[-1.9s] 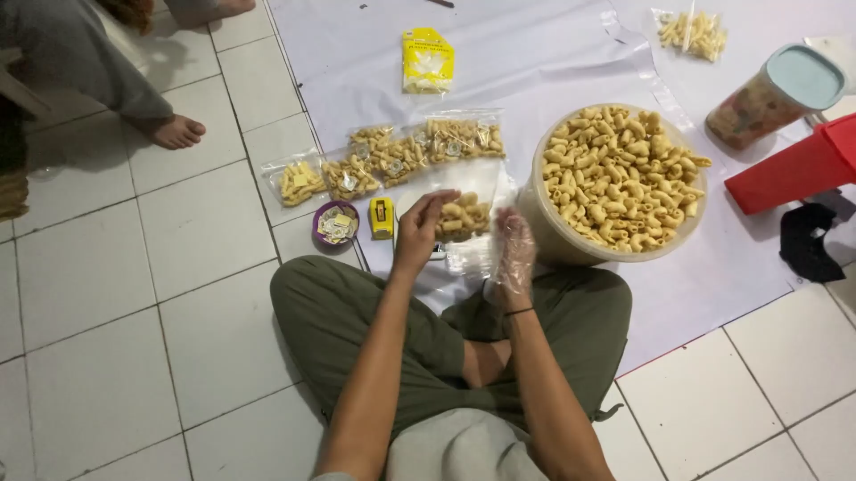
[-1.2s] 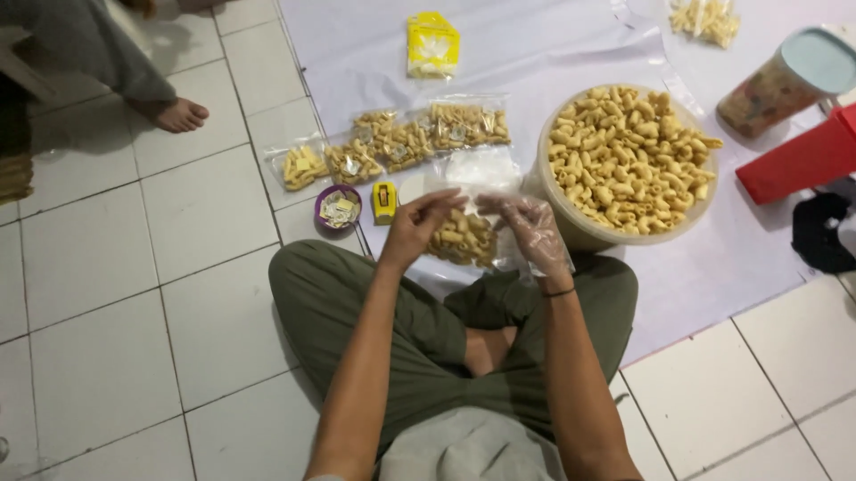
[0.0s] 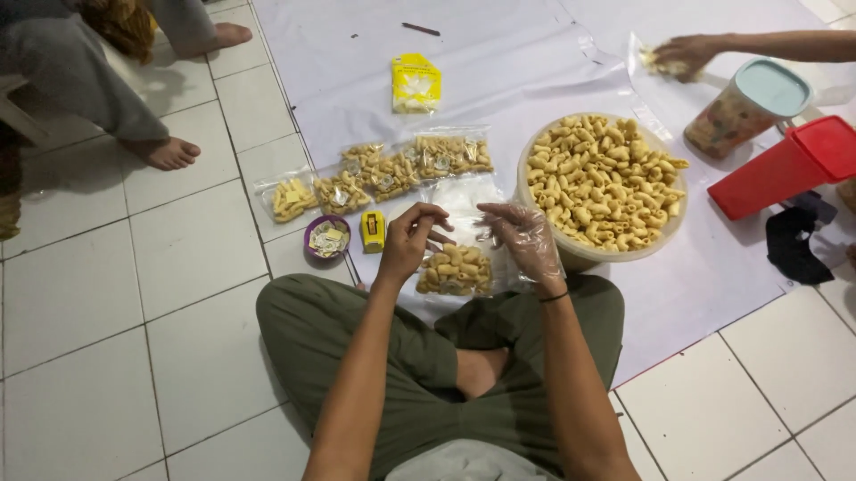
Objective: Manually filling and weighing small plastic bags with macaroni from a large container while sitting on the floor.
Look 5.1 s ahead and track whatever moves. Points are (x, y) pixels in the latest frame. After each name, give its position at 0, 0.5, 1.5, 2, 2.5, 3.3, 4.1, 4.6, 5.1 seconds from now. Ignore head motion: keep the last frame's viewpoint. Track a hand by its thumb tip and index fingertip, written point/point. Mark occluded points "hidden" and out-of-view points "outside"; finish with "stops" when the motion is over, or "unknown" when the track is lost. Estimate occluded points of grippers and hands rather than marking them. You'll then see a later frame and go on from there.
clear plastic bag filled with macaroni: (456, 266) (456, 248) (443, 269) (443, 262) (441, 264) (453, 256) (454, 264) (445, 260) (448, 271)
left hand: (431, 214)/(447, 215) (438, 207)/(440, 201) (440, 243)/(441, 239) (446, 238)/(442, 236) (432, 236)/(434, 234) stops
right hand: (489, 220)/(483, 208) (492, 216)/(475, 211) (470, 241)/(468, 246) (466, 235)/(464, 237) (462, 237)/(459, 234) (476, 242)/(470, 234) (474, 241)/(468, 234) (463, 242)/(464, 231) (465, 243)/(461, 237)

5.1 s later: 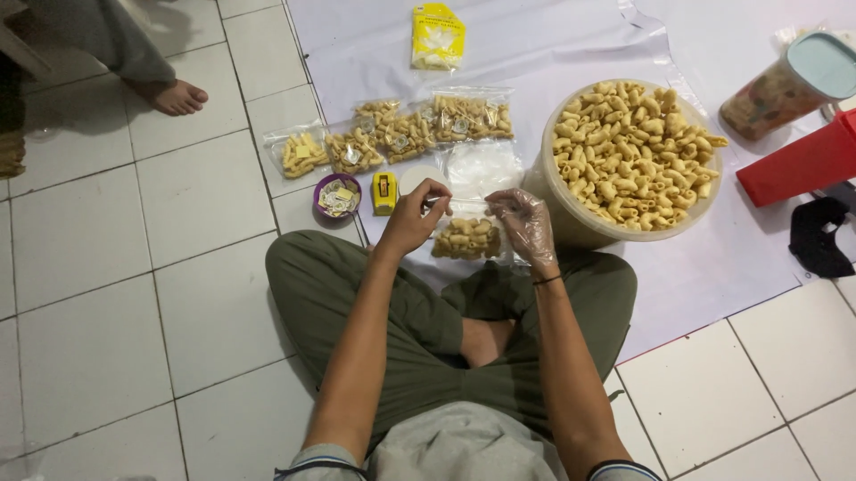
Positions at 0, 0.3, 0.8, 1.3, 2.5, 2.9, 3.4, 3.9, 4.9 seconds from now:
clear plastic bag filled with macaroni: (467, 235) (466, 219) (466, 223) (465, 223) (465, 220) (463, 230) (464, 236) (467, 228) (463, 214)
left hand: (447, 200)/(450, 199) (445, 209)/(449, 205) (443, 206)/(455, 204) (450, 204)/(449, 201) (448, 208)/(450, 203) (442, 201)/(453, 200) (445, 206)/(457, 194) (463, 200)/(464, 196) (380, 207)/(371, 203)
right hand: (488, 207)/(484, 200) (494, 208)/(484, 204) (486, 207)/(484, 196) (486, 207)/(485, 202) (488, 209)/(479, 200) (492, 208)/(483, 203) (487, 201)/(485, 202) (482, 195)/(485, 191) (478, 184)/(481, 191)

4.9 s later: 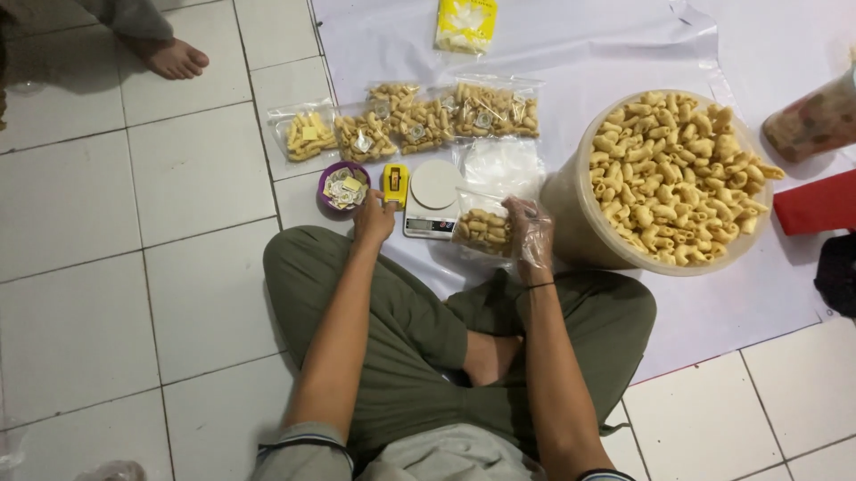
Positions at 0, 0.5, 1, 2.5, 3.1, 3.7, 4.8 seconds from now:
left hand: (391, 201)/(382, 196) (391, 191)/(391, 195) (389, 190)/(390, 194) (393, 191)/(387, 195) (389, 199)/(388, 202) (468, 211)/(474, 210) (488, 205)/(480, 201)

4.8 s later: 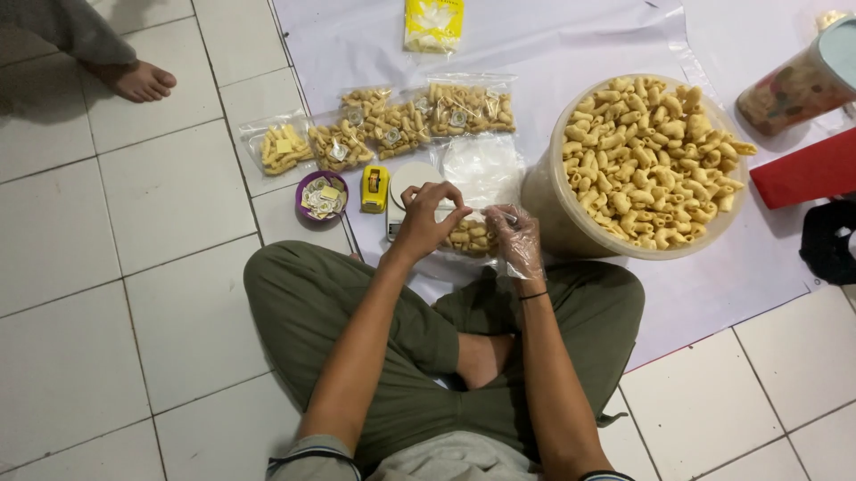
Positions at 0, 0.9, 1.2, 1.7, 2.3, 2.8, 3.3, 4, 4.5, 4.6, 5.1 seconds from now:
clear plastic bag filled with macaroni: (469, 234) (459, 234) (455, 227) (435, 84) (417, 66) stops
left hand: (470, 209)/(461, 206) (471, 209)/(466, 206) (452, 205)/(450, 195) (393, 165)/(390, 160) (402, 171)/(404, 167) (410, 170)/(411, 166) (464, 232)/(472, 218) (468, 222)/(479, 201) (480, 216)/(480, 214) (482, 205)/(480, 206) (438, 180)/(444, 187)
right hand: (486, 210)/(485, 213) (485, 194)/(489, 200) (477, 191)/(478, 195) (465, 72)/(464, 75) (435, 88)/(452, 67) (443, 118)/(452, 106) (477, 224)/(474, 195) (484, 222)/(481, 199) (495, 221)/(493, 209) (499, 212)/(500, 193) (498, 200)/(539, 172)

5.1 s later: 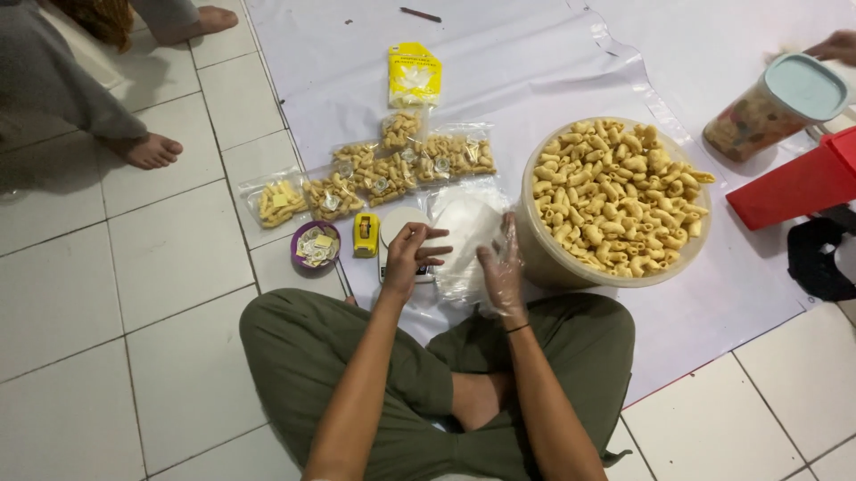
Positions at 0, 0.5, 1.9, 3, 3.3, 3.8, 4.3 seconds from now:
empty clear plastic bag: hidden hidden hidden (463, 243) (462, 257) (473, 252) (490, 252)
left hand: (421, 228)/(428, 234) (378, 221)/(409, 227) (429, 237)/(422, 243) (425, 224)/(420, 228) (462, 237)/(461, 231) (454, 231)/(457, 235) (486, 230)/(495, 222)
right hand: (476, 243)/(513, 214) (488, 224)/(486, 224) (455, 247)/(451, 236) (460, 249)/(478, 230) (462, 227)/(472, 222) (498, 237)/(497, 234) (565, 226)/(578, 195)

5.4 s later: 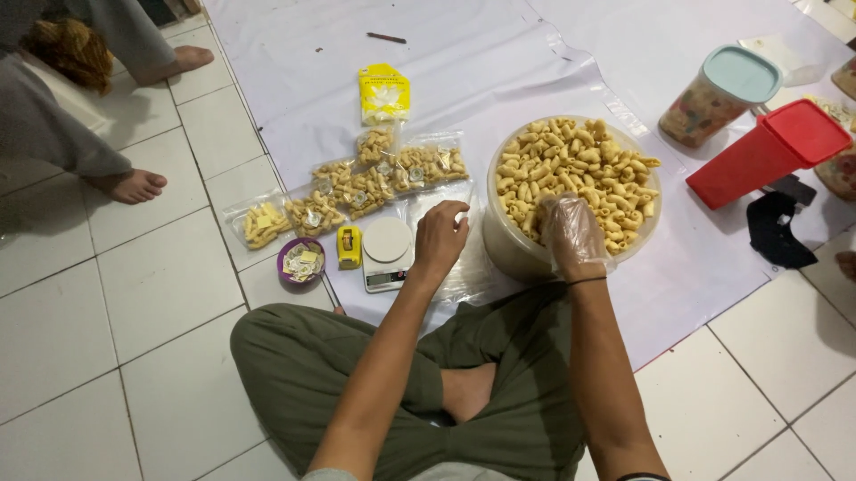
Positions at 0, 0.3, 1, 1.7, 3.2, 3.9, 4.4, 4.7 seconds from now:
empty clear plastic bag: (464, 251) (465, 252) (468, 253) (472, 259) (476, 263) (473, 271) stops
handful of macaroni: (550, 214) (549, 214) (553, 206) (558, 189) (489, 227) (478, 242) hidden hidden
left hand: (462, 220)/(467, 209) (471, 227)/(467, 209) (461, 227)/(472, 213) (492, 239)/(475, 222) (484, 245)/(482, 219) (471, 236)/(484, 219) (469, 242)/(483, 226) (467, 250)/(485, 237)
right hand: (555, 199)/(545, 209) (546, 208)/(550, 214) (547, 205)/(545, 203) (542, 189)/(548, 179) (487, 221)/(485, 226) (468, 239)/(477, 242) (486, 240)/(486, 240) (484, 259)/(488, 259)

